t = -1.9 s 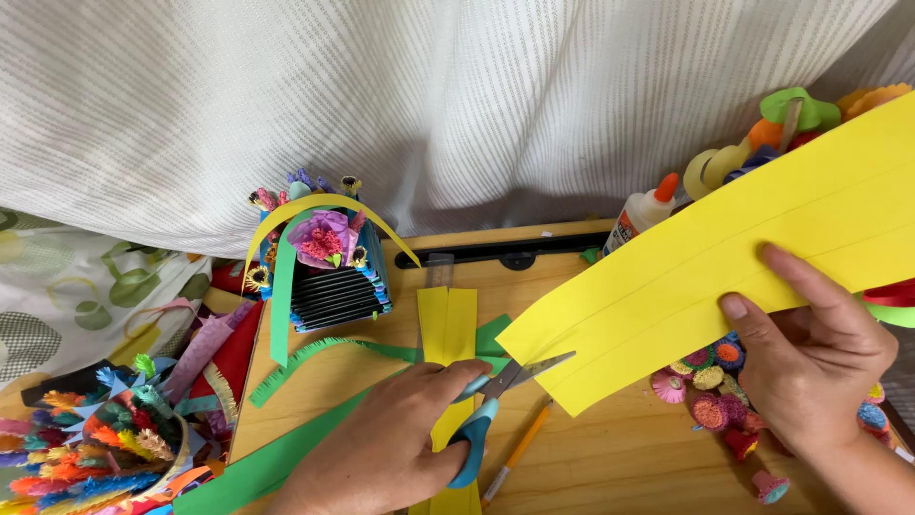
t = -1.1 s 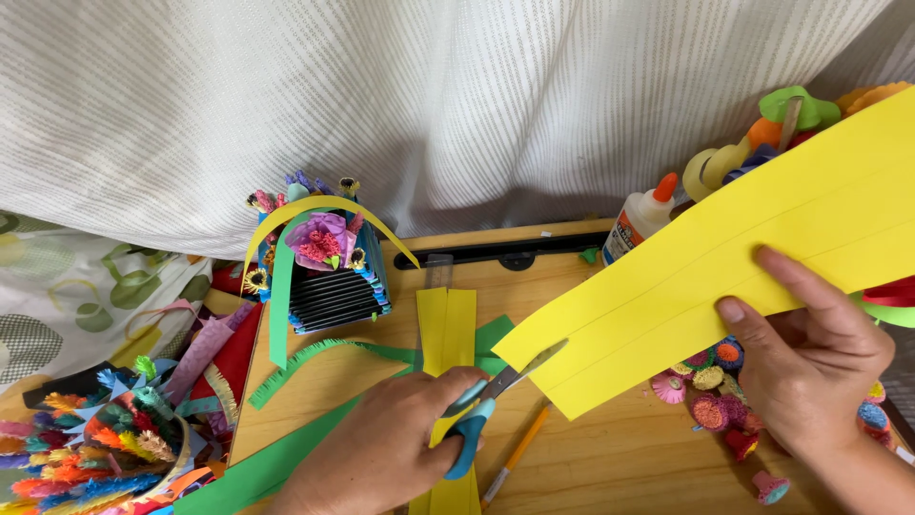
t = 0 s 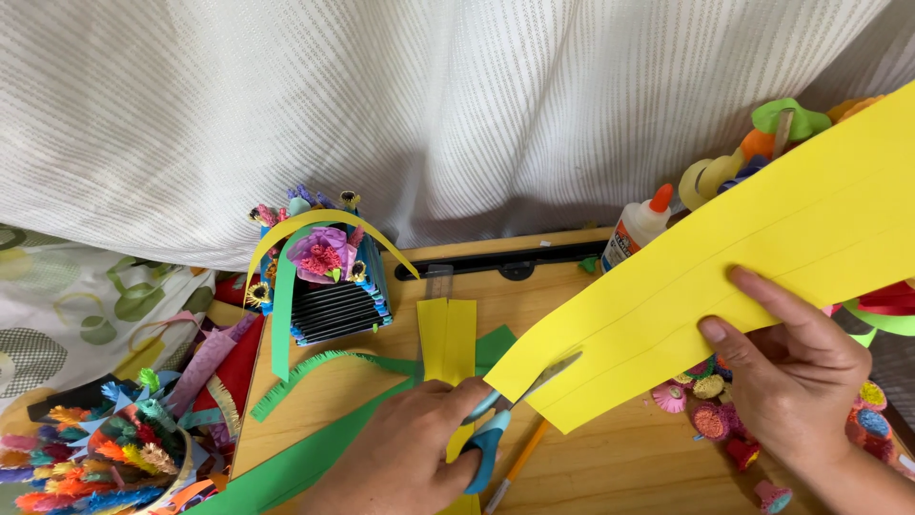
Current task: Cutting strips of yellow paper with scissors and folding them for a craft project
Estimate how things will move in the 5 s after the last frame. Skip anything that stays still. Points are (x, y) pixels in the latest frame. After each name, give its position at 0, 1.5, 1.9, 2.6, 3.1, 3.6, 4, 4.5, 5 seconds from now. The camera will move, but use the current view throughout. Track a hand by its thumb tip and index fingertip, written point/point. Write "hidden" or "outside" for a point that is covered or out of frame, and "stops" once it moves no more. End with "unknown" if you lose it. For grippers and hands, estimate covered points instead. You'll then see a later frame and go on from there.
blue-handled scissors: (503, 406) (548, 411) (545, 406) (558, 407) stops
wide yellow paper sheet with pencil lines: (715, 266) (714, 265) (715, 266) (704, 297) (704, 293) (682, 304) (678, 308) (672, 311) (660, 327)
left hand: (473, 453)/(498, 395) (509, 461)/(524, 388) (519, 451)/(520, 419) (522, 472)/(538, 387) (530, 465)/(537, 418) (523, 468)/(535, 401) (541, 462)/(538, 407) (539, 466)/(545, 410) (550, 467)/(541, 426)
right hand: (708, 328)/(743, 275) (676, 354)/(699, 301) (680, 348)/(706, 296) (659, 378)/(676, 327) (660, 373)/(678, 323) (647, 388)/(660, 339) (642, 393)/(655, 343) (642, 391)/(654, 344) (624, 406)/(634, 358)

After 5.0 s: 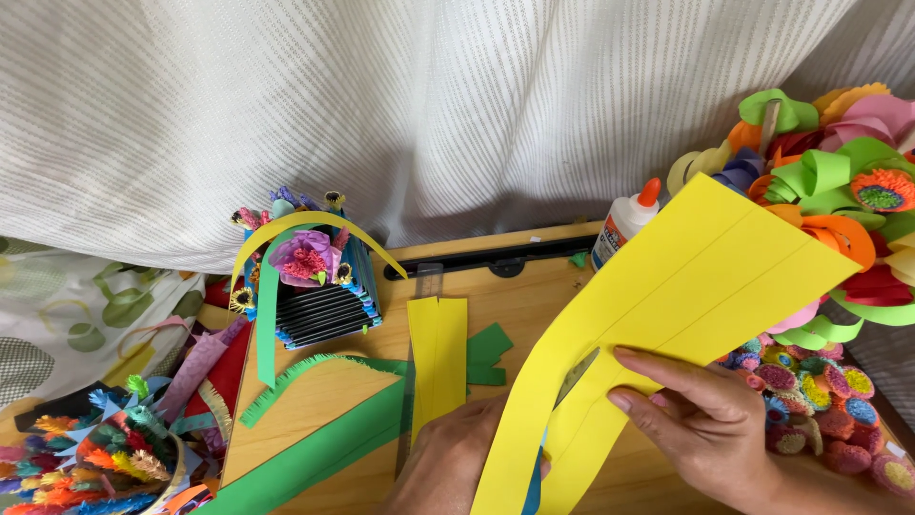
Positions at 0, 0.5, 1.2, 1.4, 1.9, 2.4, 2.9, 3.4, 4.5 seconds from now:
wide yellow paper sheet with pencil lines: (650, 323) (637, 321) (619, 358) (616, 360) (609, 373) (609, 373) (600, 380) (599, 381) (589, 386)
left hand: (542, 466)/(533, 424) (540, 474)/(529, 447) (542, 468)/(537, 444) (542, 472)/(537, 447) (546, 475)/(542, 430) (547, 470)/(544, 433) (549, 471)/(545, 437) (547, 467)/(540, 432) (543, 452)/(532, 419)
right hand: (615, 403)/(624, 355) (634, 383)/(646, 338) (612, 401)/(616, 348) (611, 402)/(618, 349) (603, 411)/(601, 366) (602, 408)/(601, 361) (604, 404)/(601, 360) (599, 406)/(597, 363) (581, 417)/(581, 350)

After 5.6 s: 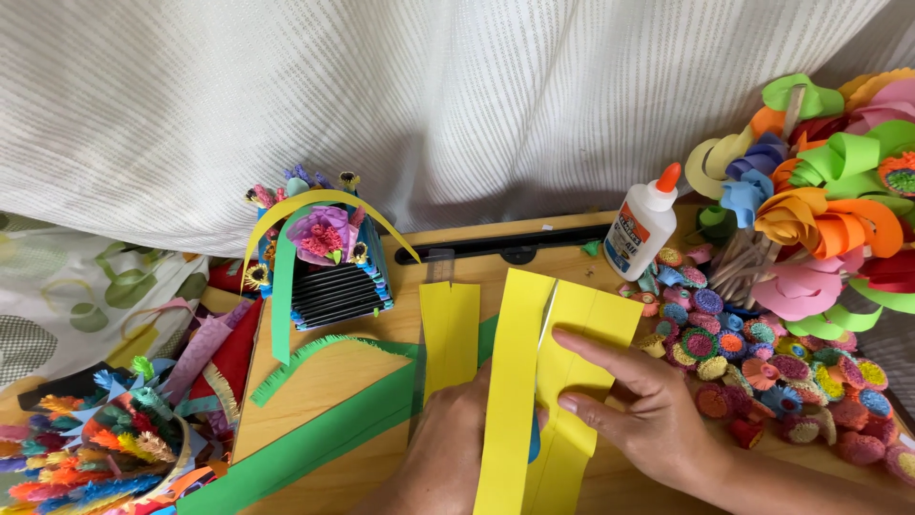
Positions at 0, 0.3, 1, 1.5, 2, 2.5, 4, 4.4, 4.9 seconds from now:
blue-handled scissors: (539, 358) (527, 353) (510, 338) (472, 303) (464, 317) (454, 335) (515, 399) stops
wide yellow paper sheet with pencil lines: (575, 383) (565, 382) (542, 374) (532, 386) (562, 383) (623, 319) (701, 288) stops
narrow yellow paper strip: (509, 393) (496, 398) (473, 399) (443, 408) (380, 394) (394, 394) stops
left hand: (540, 418)/(521, 396) (534, 406)/(516, 372) (512, 386)/(506, 379) (488, 368)/(468, 370) (343, 338)/(358, 343) (436, 403)/(441, 321) (472, 468)/(508, 389) stops
right hand: (566, 400)/(560, 336) (551, 402)/(545, 335) (539, 387)/(528, 322) (545, 429)/(528, 363) (579, 393)/(569, 329) (638, 365)/(676, 268) (705, 328)/(809, 240) stops

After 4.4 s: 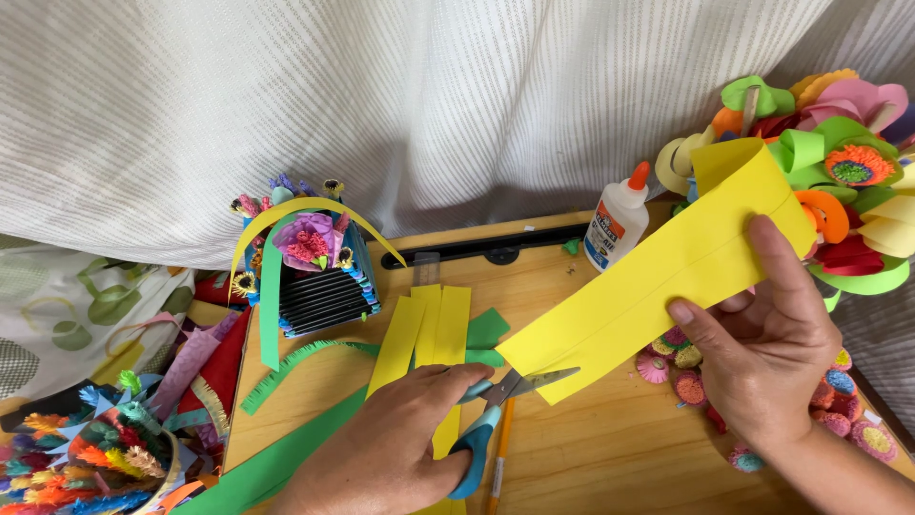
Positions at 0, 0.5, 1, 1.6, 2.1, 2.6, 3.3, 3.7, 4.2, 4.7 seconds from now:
blue-handled scissors: (502, 389) (502, 391) (502, 393) (501, 394) (501, 394) (501, 394) (512, 400) (512, 399) (515, 406) (525, 408)
wide yellow paper sheet with pencil lines: (669, 275) (669, 273) (669, 275) (670, 274) (671, 271) (673, 272) (658, 282) (657, 280) (647, 290) (643, 294)
left hand: (465, 454)/(494, 378) (465, 457)/(497, 379) (463, 460)/(495, 379) (465, 459)/(497, 382) (463, 451)/(497, 389) (476, 443)/(490, 404) (487, 453)/(516, 392) (482, 447)/(511, 398) (480, 456)/(502, 395) (488, 451)/(515, 388)
right hand: (677, 311)/(761, 226) (675, 308)/(762, 225) (676, 308)/(761, 225) (675, 309)/(762, 224) (674, 307)/(760, 223) (676, 307)/(759, 223) (666, 316)/(740, 233) (666, 315)/(741, 232) (657, 321)/(728, 237) (648, 330)/(714, 240)

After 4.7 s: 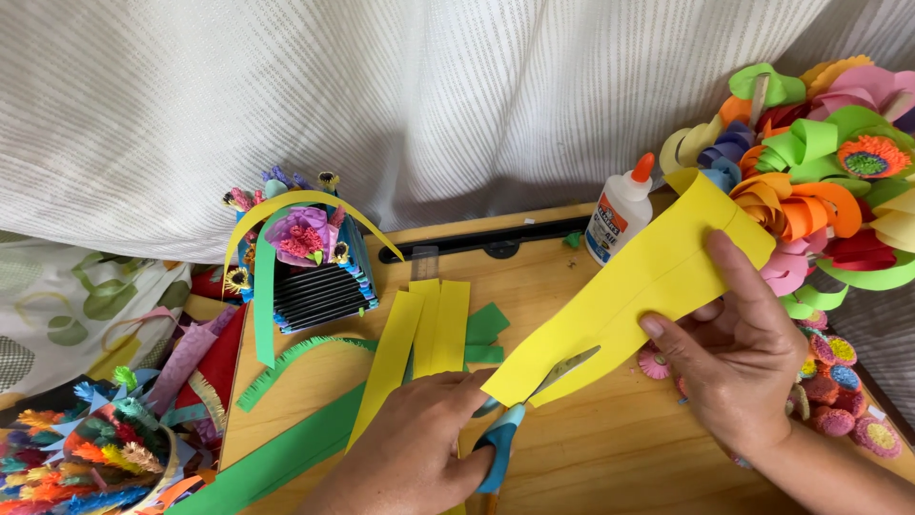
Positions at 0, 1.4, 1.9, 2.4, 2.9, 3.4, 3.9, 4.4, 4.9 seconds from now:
wide yellow paper sheet with pencil lines: (643, 289) (630, 301) (629, 302) (628, 306) (625, 305) (622, 312) stops
left hand: (485, 448)/(512, 384) (490, 453)/(528, 378) (491, 444)/(522, 384) (511, 449)/(533, 380) (512, 449)/(535, 397) (517, 458)/(532, 375) (514, 458)/(533, 381) (502, 452)/(537, 390) (502, 462)/(537, 374)
right hand: (648, 326)/(717, 234) (628, 345)/(688, 254) (629, 344)/(688, 256) (616, 361)/(672, 272) (617, 359)/(670, 274) (609, 365)/(636, 297) (607, 366)/(640, 291) (618, 361)/(646, 291) (606, 368)/(638, 289)

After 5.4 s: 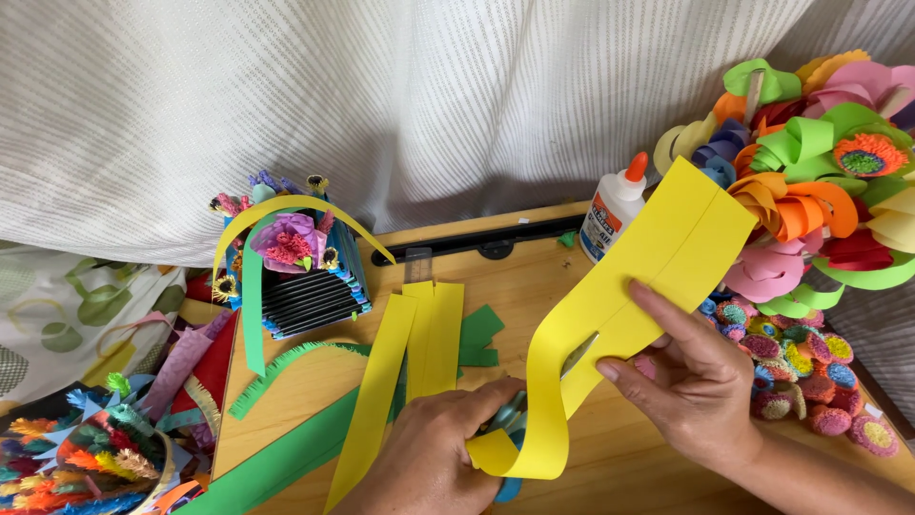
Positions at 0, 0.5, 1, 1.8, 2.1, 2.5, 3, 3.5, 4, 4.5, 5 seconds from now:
blue-handled scissors: (513, 415) (509, 415) (497, 409) (491, 413) (457, 408) (516, 395) (521, 391) (462, 411) (475, 406) (478, 409) (490, 405)
wide yellow paper sheet with pencil lines: (622, 312) (626, 305) (613, 323) (606, 328) (579, 343) (567, 357) (577, 358) (579, 357) (574, 368) (579, 372) (564, 380)
left hand: (503, 460)/(535, 394) (487, 447)/(533, 400) (502, 449)/(534, 382) (479, 450)/(519, 402) (448, 445)/(482, 393) (468, 454)/(499, 388) (477, 460)/(511, 383) (474, 461)/(509, 386) (480, 450)/(513, 391) (477, 446)/(523, 406) (470, 457)/(514, 389)
right hand: (604, 370)/(636, 290) (631, 349)/(646, 302) (596, 373)/(609, 305) (644, 330)/(663, 267) (643, 355)/(632, 308) (615, 372)/(596, 332) (620, 371)/(603, 333) (621, 370)/(603, 332) (608, 380)/(591, 344) (610, 380)/(592, 343) (592, 388)/(573, 354)

